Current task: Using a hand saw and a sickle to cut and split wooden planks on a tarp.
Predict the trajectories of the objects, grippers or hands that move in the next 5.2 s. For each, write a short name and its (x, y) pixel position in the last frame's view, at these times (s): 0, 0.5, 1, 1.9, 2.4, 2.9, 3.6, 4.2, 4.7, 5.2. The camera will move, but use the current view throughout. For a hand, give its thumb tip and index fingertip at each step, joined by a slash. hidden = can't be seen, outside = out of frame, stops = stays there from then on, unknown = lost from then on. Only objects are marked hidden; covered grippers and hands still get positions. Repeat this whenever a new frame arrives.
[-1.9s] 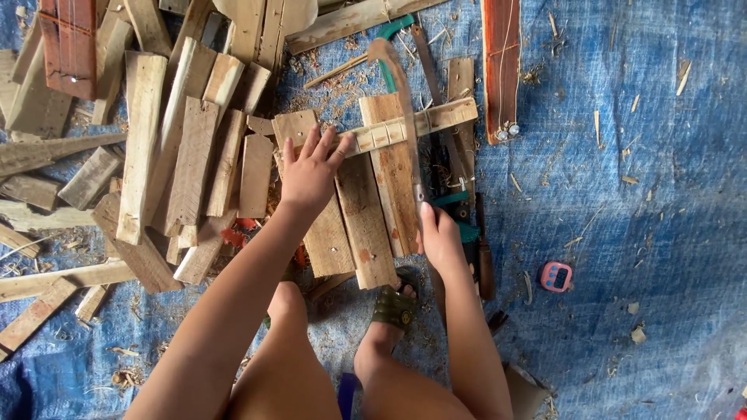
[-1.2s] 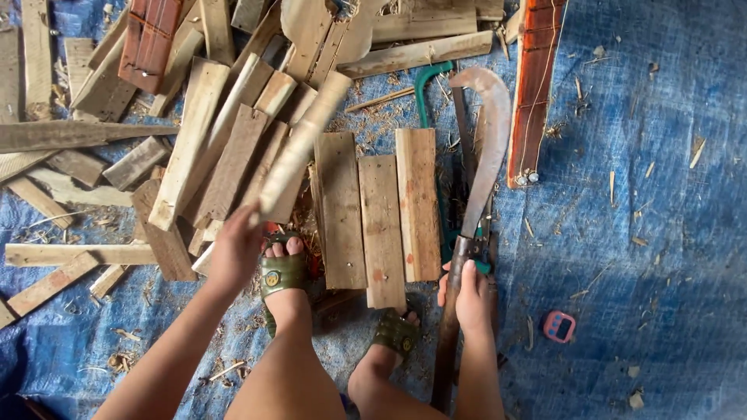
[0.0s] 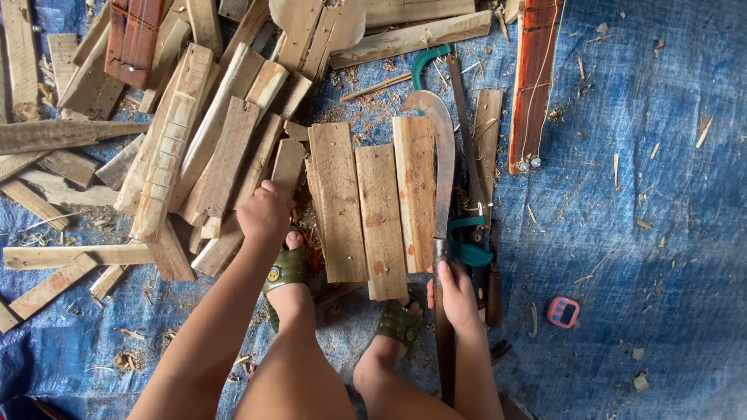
long-handled sickle: (440, 238) (439, 240) (454, 227) (427, 207) (424, 211) (504, 193) (424, 210) (427, 199) (422, 212) (441, 186)
short brown wood piece: (285, 175) (285, 170) (381, 147) (381, 147) (388, 148) (386, 144) (390, 149) stops
left hand: (291, 207)/(267, 196) (283, 193)/(269, 192) (358, 168)/(347, 158) (370, 157)/(360, 145) (373, 161)/(361, 152) (374, 161)/(361, 151) (374, 164)/(365, 149) (373, 162)/(362, 152) (369, 160)/(364, 153) (371, 166)/(361, 158)
right hand: (443, 262)/(429, 273) (442, 264)/(428, 274) (465, 254)/(439, 261) (424, 223)/(426, 242) (422, 229)/(425, 248) (487, 225)/(479, 226) (427, 231)/(428, 243) (416, 229)/(426, 235) (412, 232)/(416, 257) (423, 227)/(430, 236)

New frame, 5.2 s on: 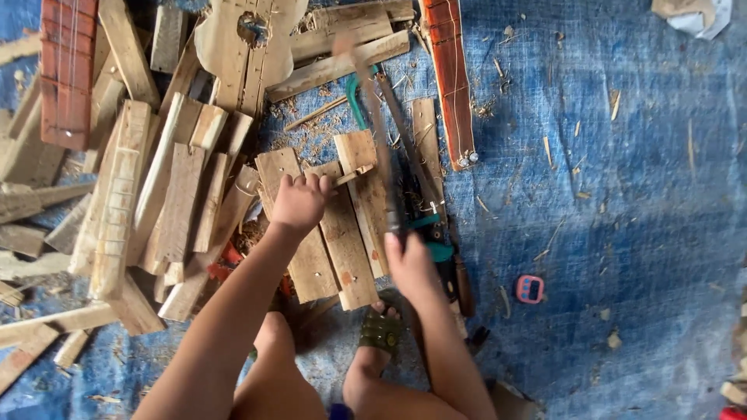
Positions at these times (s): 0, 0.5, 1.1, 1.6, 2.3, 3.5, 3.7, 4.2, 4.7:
long-handled sickle: (393, 202) (400, 203) (376, 225) (413, 212) (418, 208) (377, 240) (378, 240) (415, 215) (378, 243)
right hand: (384, 241)/(393, 249) (399, 233)/(401, 248) (375, 241)/(384, 264) (404, 247)/(413, 242) (412, 238)/(407, 247) (379, 259)/(393, 266) (374, 258)/(391, 268) (409, 248)/(410, 254) (378, 265)/(388, 278)

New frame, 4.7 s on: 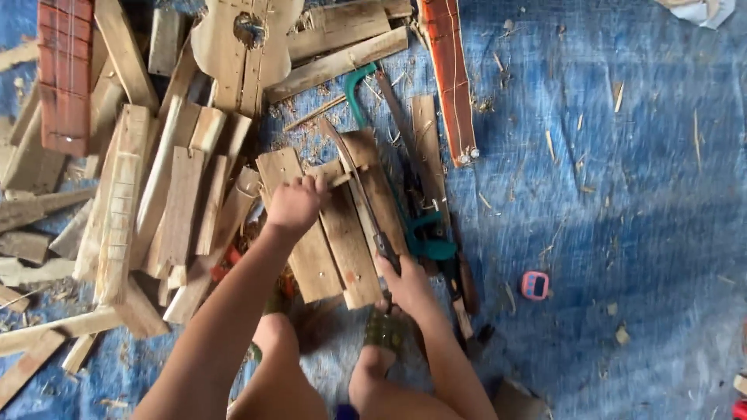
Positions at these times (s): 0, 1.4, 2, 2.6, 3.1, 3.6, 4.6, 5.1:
long-handled sickle: (381, 238) (388, 237) (404, 214) (381, 235) (397, 215) (379, 230) (392, 216) (372, 234)
left hand: (317, 194)/(315, 185) (327, 200)/(315, 194) (319, 199)/(314, 196) (323, 200)/(316, 196) (329, 203)/(315, 193) (324, 203)/(317, 198) stops
right hand: (382, 259)/(392, 272) (385, 275)/(400, 275) (402, 240)/(410, 235) (382, 254)/(392, 274) (391, 243)/(405, 237) (378, 254)/(393, 274) (385, 247)/(399, 251) (369, 254)/(382, 272)

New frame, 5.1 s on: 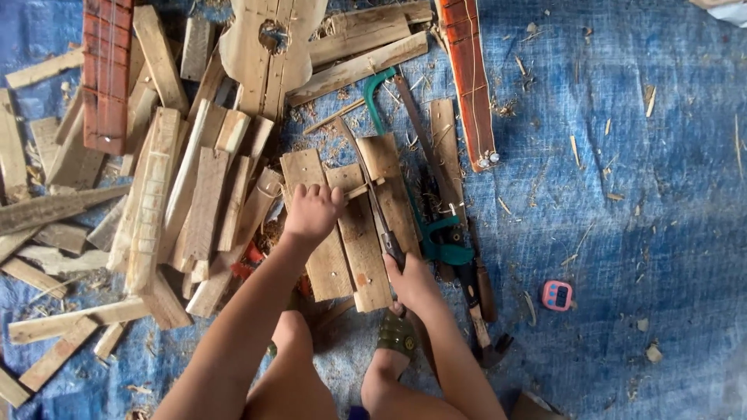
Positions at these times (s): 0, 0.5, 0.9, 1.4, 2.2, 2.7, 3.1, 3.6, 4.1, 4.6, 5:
long-handled sickle: (389, 237) (390, 232) (390, 233) (395, 233) (431, 214) (389, 236) (391, 234) (397, 207) (384, 231) (387, 230) (403, 205)
right hand: (385, 258)/(397, 276) (390, 257)/(404, 273) (385, 255)/(393, 286) (389, 259)/(402, 273) (423, 243)/(420, 252) (388, 254)/(398, 274) (386, 262)/(398, 272) (388, 243)/(404, 248) (384, 254)/(395, 273) (383, 259)/(398, 270) (394, 239)/(397, 241)

